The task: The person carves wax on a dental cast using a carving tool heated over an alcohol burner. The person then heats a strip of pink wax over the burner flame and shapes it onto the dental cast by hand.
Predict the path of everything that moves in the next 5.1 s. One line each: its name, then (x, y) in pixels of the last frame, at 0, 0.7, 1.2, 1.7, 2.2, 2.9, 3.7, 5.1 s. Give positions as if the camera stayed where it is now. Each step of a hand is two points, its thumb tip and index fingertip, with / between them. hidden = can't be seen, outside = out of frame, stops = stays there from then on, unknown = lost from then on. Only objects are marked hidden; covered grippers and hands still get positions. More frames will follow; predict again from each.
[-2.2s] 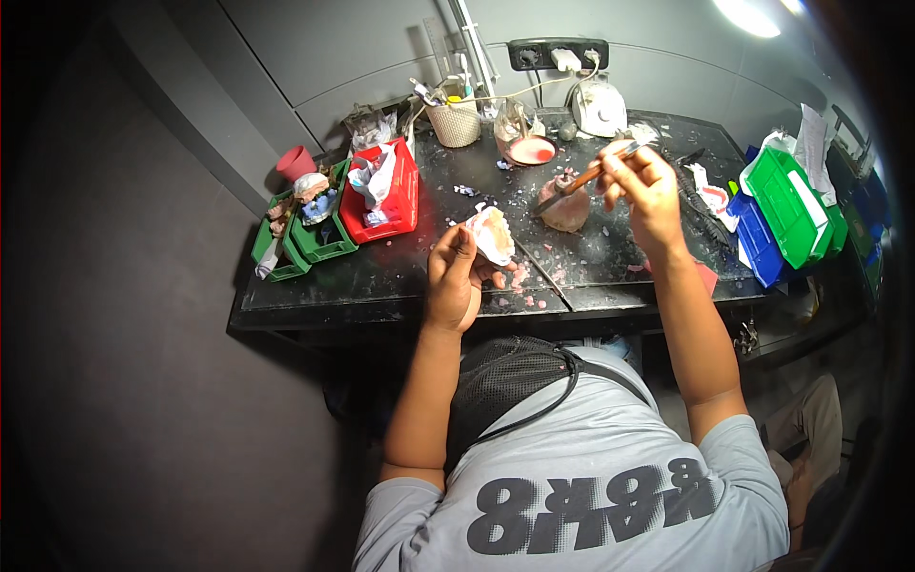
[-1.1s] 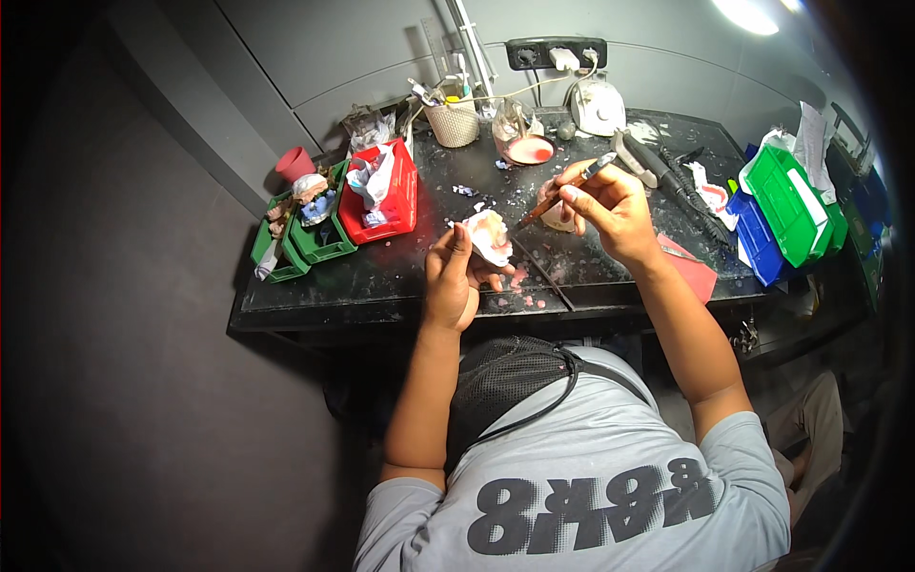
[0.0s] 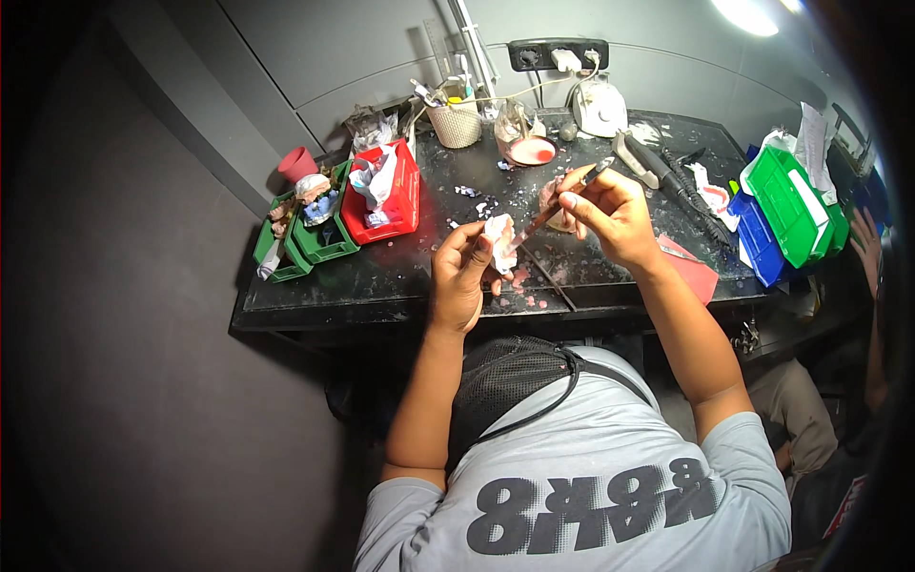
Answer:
white dental cast with pink wax: (499, 243) (489, 236) (488, 231) (491, 232) (479, 241) (479, 241) (483, 244) (486, 245)
wooden-handled wax carving tool: (556, 204) (628, 155) (624, 155) (624, 156) (616, 135) (627, 149) (555, 200) (552, 202)
left hand: (481, 232)/(499, 222) (454, 223)/(483, 209) (493, 250)/(471, 197) (494, 255)/(472, 200) (439, 225)/(490, 216) (440, 224)/(489, 221) (443, 221)/(496, 228) (446, 223)/(494, 232)
right hand: (567, 196)/(563, 190) (641, 142)/(641, 143) (640, 142)/(638, 142) (640, 142)/(638, 142) (626, 130)/(627, 129) (641, 134)/(639, 135) (570, 192)/(566, 180) (565, 196)/(564, 185)

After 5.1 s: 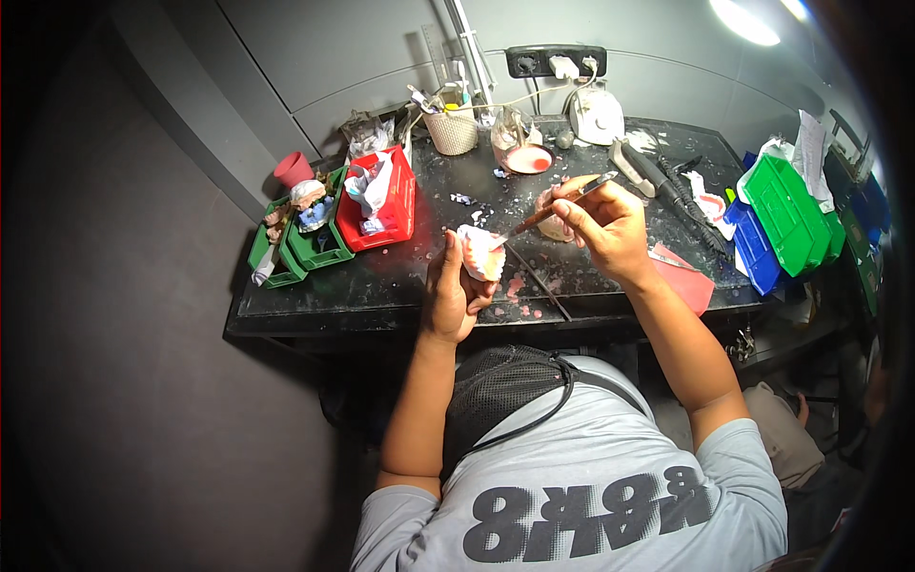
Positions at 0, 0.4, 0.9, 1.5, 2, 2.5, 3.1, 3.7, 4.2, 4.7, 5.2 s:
wooden-handled wax carving tool: (549, 210) (552, 211) (575, 190) (624, 152) (600, 146) (622, 159) (566, 202) (564, 202) (562, 210) (623, 164) (562, 194)
left hand: (443, 230)/(490, 240) (458, 233)/(493, 247) (456, 230)/(498, 236) (468, 237)/(503, 236) (467, 238)/(501, 236) (455, 232)/(483, 245) stops
right hand: (561, 205)/(560, 193) (562, 205)/(562, 195) (588, 178)/(587, 172) (639, 143)/(639, 145) (613, 137)/(615, 140) (636, 143)/(636, 147) (581, 191)/(576, 183) (574, 196)/(569, 187) (581, 194)/(578, 186) (638, 150)/(637, 156) (570, 182)/(566, 178)

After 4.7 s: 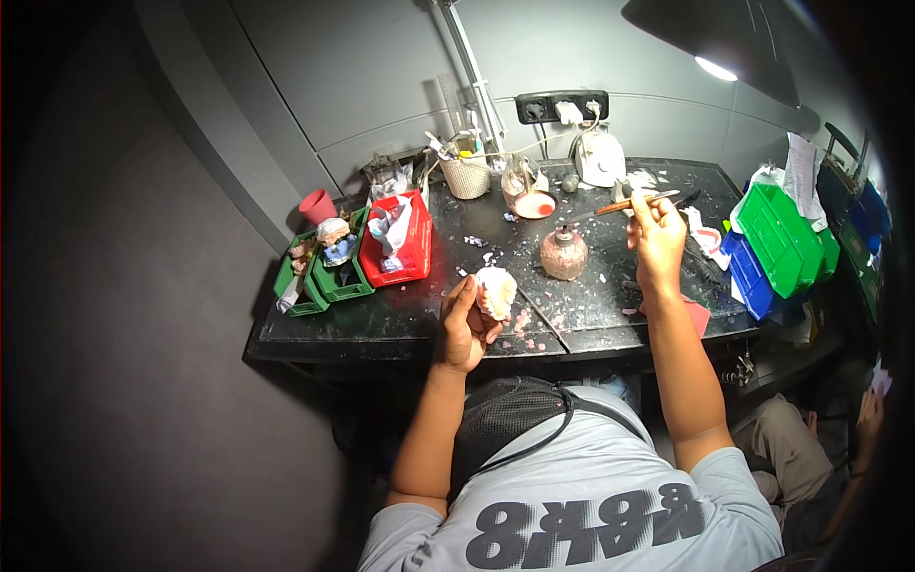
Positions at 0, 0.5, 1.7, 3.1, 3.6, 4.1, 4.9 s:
white dental cast with pink wax: (495, 292) (496, 292) (493, 282) (463, 289) (473, 281) stops
wooden-handled wax carving tool: (620, 206) (564, 237) (625, 203) (627, 265) stops
metal scalpel: (674, 298) (674, 298) (674, 298) (674, 298) (658, 289) (694, 258) (695, 291)
pink wax sheet: (695, 316) (695, 316) (695, 316) (695, 316) (695, 316) (695, 316) (669, 315)
left hand: (462, 274)/(493, 279) (463, 274)/(499, 275) (473, 248)/(495, 269) (467, 275)/(458, 275) (628, 337)/(639, 305) (648, 321)/(646, 286) (645, 331)/(658, 313)
right hand: (635, 192)/(635, 198) (571, 226)/(568, 222) (633, 190)/(641, 181) (686, 343)/(693, 332) (680, 298)/(683, 292) (707, 279)/(708, 278) (670, 284)/(668, 279)

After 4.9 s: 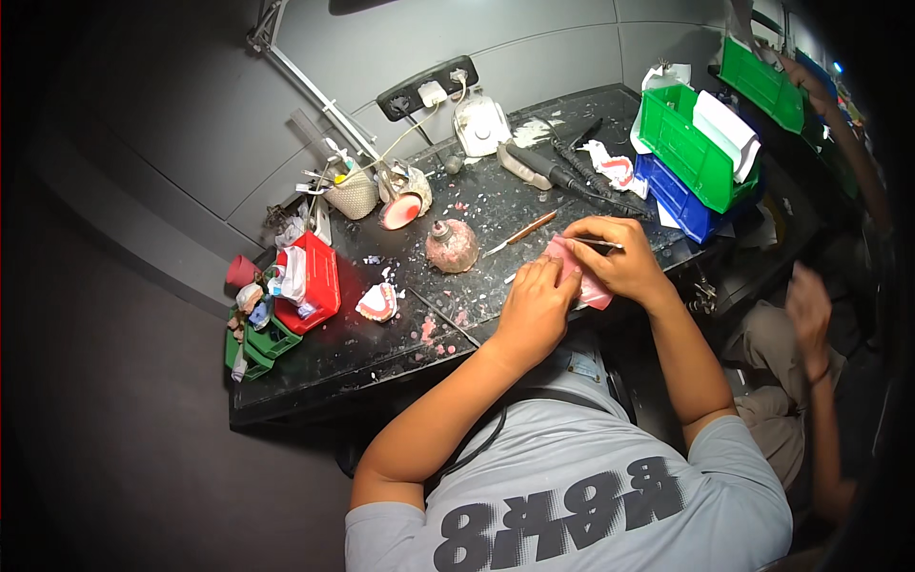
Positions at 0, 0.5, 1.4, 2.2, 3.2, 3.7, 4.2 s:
metal scalpel: (595, 242) (591, 243) (624, 265) (590, 210) (540, 229) (540, 229) hidden
pink wax sheet: (580, 273) (575, 271) (578, 267) (588, 267) (576, 240) stops
pink wax strip: hidden hidden hidden hidden (585, 275) (516, 239) (480, 204)
left hand: (569, 292)/(577, 269) (594, 297)/(578, 261) (597, 298)/(579, 267) (595, 295)/(576, 251) (584, 263)/(542, 207) (437, 303)/(439, 305) (398, 309)/(371, 281)
right hand: (576, 237)/(574, 232) (573, 242)/(569, 234) (605, 260)/(603, 252) (614, 226)/(627, 224) (599, 262)/(609, 259) (568, 229)/(576, 221) (513, 194)/(515, 187)

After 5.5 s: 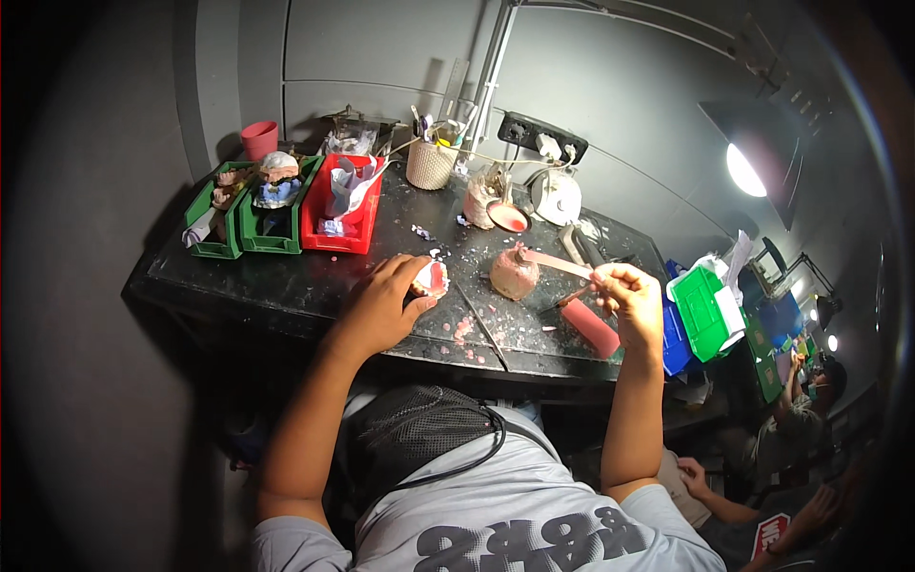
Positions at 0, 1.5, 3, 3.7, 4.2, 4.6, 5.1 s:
pink wax strip: (558, 263) (557, 250) (541, 248) (535, 245) (525, 241) (518, 240) (509, 240)
right hand: (598, 270)/(596, 269) (593, 258)/(587, 262) (575, 252)/(571, 255) (566, 247)/(561, 249) (559, 244)/(556, 248) (556, 242)/(551, 245) (550, 239)/(546, 242)

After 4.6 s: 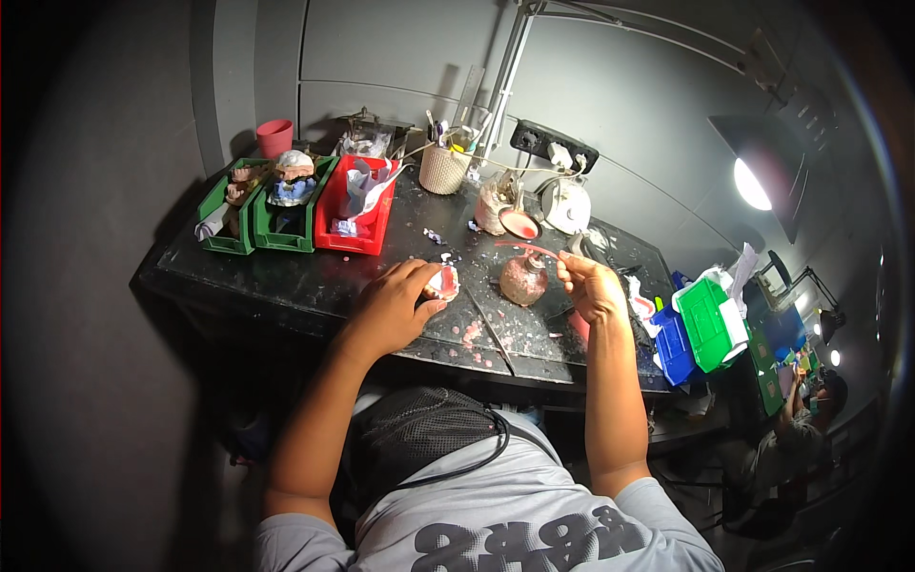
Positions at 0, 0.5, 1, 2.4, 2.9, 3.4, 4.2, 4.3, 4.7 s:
pink wax strip: (528, 247) (518, 247) (510, 267) (536, 348) (527, 307) (555, 260) (538, 248) (536, 249) (543, 254)
left hand: (440, 299)/(438, 264) (440, 299)/(439, 263) (449, 293)/(445, 254) (525, 312)/(520, 301) (504, 293)/(503, 302) (390, 253)/(394, 262) (403, 256)/(402, 269) stops
right hand: (565, 251)/(560, 254) (560, 248)/(555, 251) (561, 260)/(553, 261) (538, 329)/(526, 328) (542, 327)/(546, 311) (567, 272)/(570, 264) (549, 254)/(551, 254) (549, 255)/(550, 256) (563, 258)/(563, 258)

